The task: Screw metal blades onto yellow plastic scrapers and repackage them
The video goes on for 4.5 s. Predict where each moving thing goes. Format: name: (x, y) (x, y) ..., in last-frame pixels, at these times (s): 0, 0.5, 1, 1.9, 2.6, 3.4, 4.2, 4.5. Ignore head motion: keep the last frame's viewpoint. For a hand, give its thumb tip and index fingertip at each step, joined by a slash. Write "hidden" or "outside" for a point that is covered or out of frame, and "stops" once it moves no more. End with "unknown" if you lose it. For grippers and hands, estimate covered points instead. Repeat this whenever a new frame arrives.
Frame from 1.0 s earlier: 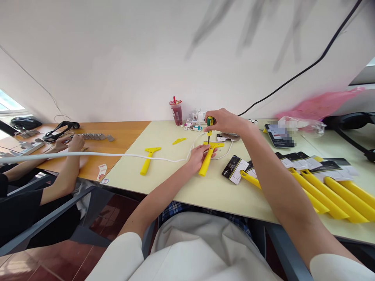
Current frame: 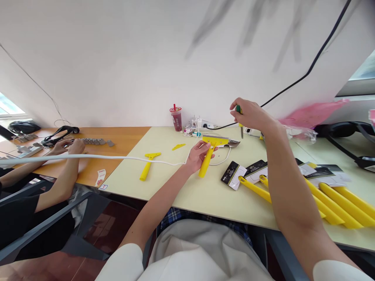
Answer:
yellow plastic scraper: (207, 158) (205, 154) (199, 157) (212, 103) (204, 103) (192, 134) stops
green and yellow screwdriver: (240, 117) (248, 142) (249, 137) (245, 121) (239, 124) (241, 118) (236, 117) (234, 120)
folded cardboard packaging card: (233, 144) (229, 142) (229, 135) (221, 122) (211, 119) (207, 115) (208, 118) (209, 120)
left hand: (213, 143)/(207, 143) (208, 140)/(203, 142) (201, 146)/(205, 137) (207, 86)/(196, 93) (197, 87)/(186, 95) (199, 111)/(189, 113) (202, 112)/(195, 113) (205, 118)/(197, 112)
right hand: (231, 114)/(229, 112) (233, 147)/(233, 139) (233, 136)/(235, 135) (222, 119)/(228, 122) (218, 110)/(225, 117) (215, 113)/(223, 119) (213, 124)/(230, 126) (213, 129)/(226, 130)

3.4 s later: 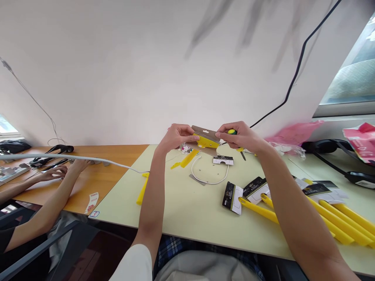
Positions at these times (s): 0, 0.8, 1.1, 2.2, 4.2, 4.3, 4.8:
yellow plastic scraper: (192, 155) (190, 155) (192, 156) (210, 157) (251, 224) (253, 229) (270, 226)
green and yellow screwdriver: (236, 140) (232, 138) (230, 141) (243, 136) (253, 204) (269, 210) (271, 199)
folded cardboard packaging card: (206, 137) (208, 140) (210, 142) (218, 142) (234, 190) stops
left hand: (198, 134)/(189, 135) (201, 135)/(194, 134) (204, 140)/(196, 134) (212, 144)/(206, 141) (221, 187)/(219, 179) (204, 185)/(203, 178) (147, 187)/(150, 176)
right hand: (212, 135)/(220, 140) (211, 145)/(227, 147) (212, 149)/(224, 150) (222, 142)/(237, 145) (239, 199)/(246, 199) (225, 206)/(234, 200) (243, 192)/(243, 193)

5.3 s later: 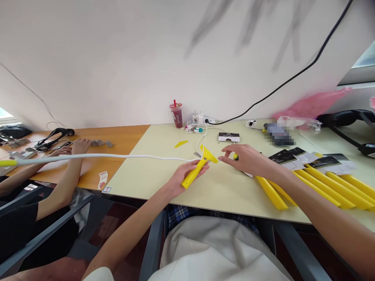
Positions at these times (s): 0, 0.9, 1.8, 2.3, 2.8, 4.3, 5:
yellow plastic scraper: (197, 169) (240, 136) (230, 154) (229, 158) (228, 161) (242, 157) (241, 158)
green and yellow screwdriver: (236, 157) (250, 138) (236, 153) (235, 156) (231, 161) (229, 167) (229, 167)
small yellow clamp plate: (181, 144) (181, 144) (195, 144) (205, 144) (214, 150) (231, 139) (231, 140)
metal scraper blade: (198, 155) (198, 155) (198, 155) (198, 155) (198, 155) (206, 157) (206, 159)
left hand: (199, 165)/(203, 161) (228, 130)/(226, 129) unknown
right hand: (218, 157)/(221, 155) (229, 141)/(232, 144) (228, 157)/(231, 157) (228, 160)/(223, 156) (225, 164)/(220, 157) (231, 141)/(233, 148) (231, 141)/(232, 149)

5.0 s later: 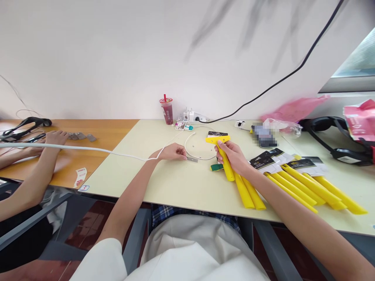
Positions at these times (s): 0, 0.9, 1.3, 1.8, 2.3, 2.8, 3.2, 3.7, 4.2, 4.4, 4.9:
yellow plastic scraper: (224, 158) (221, 166) stops
small yellow clamp plate: (218, 140) (208, 148) (208, 149) (207, 150) (206, 150) (207, 149) (206, 151) (211, 149) stops
metal scraper blade: (191, 158) (202, 142) (204, 144) (205, 144) (204, 144) (204, 144) (205, 146) (211, 144) stops
left hand: (189, 160)/(185, 158) (202, 146)/(200, 144) (203, 147)/(202, 147) (203, 147)/(201, 147) (202, 147)/(201, 148) (203, 147)/(202, 148) (204, 148)/(204, 151) (207, 150)/(208, 150) (206, 152)/(207, 147) (207, 152)/(207, 147) (203, 147)/(206, 145)
right hand: (218, 141)/(219, 148) (207, 151)/(211, 160) (206, 153)/(211, 161) (204, 154)/(212, 163) (205, 154)/(213, 163) (206, 153)/(214, 163) (205, 155)/(213, 164) (207, 152)/(213, 164) (208, 151)/(214, 163) stops

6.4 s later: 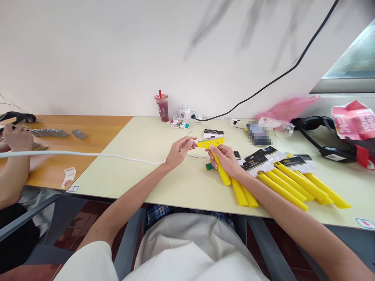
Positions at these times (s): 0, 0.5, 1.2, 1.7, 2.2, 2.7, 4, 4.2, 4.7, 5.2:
small yellow clamp plate: (211, 143) (219, 138) (216, 139) (210, 143) (209, 145) (218, 138) (220, 137) (218, 138) stops
metal scraper blade: (210, 140) (219, 134) (216, 136) (210, 139) (208, 142) (217, 134) (221, 134) (218, 134) hidden hidden
left hand: (194, 141)/(198, 140) (197, 155)/(197, 157) (194, 153)/(193, 155) (195, 141)/(194, 144) (202, 146)/(199, 149) (189, 137)/(189, 137) (209, 137)/(201, 139) (211, 126)/(205, 131) (225, 139)/(216, 139) (214, 131)/(214, 131)
right hand: (209, 145)/(211, 156) (216, 139)/(215, 150) (214, 140)/(214, 152) (208, 144)/(210, 155) (203, 148)/(206, 157) (215, 138)/(213, 145) (217, 136)/(217, 145) (214, 137)/(214, 146) stops

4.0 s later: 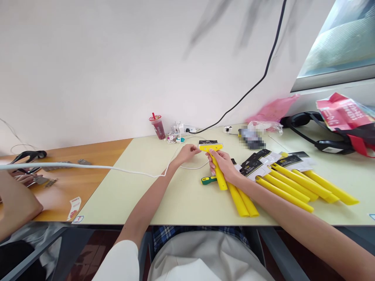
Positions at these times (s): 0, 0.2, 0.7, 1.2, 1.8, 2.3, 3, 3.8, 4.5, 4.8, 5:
yellow plastic scraper: (217, 169) (217, 170) (217, 172) (217, 171) (217, 170) (211, 167) (199, 165) (189, 172) stops
metal scraper blade: (211, 145) (208, 146) hidden hidden hidden hidden hidden (198, 151) stops
left hand: (203, 149)/(197, 151) (202, 139)/(198, 144) (216, 149)/(209, 150) (205, 144)/(205, 143) (223, 163)/(214, 148) (216, 154)/(216, 145) (199, 145)/(195, 151) (198, 156)/(193, 155) stops
right hand: (207, 148)/(210, 156) (205, 150)/(208, 157) (203, 151)/(206, 162) (203, 150)/(207, 160) (207, 151)/(213, 159) (207, 152)/(205, 151) (198, 164)/(196, 145) (206, 152)/(207, 155) stops

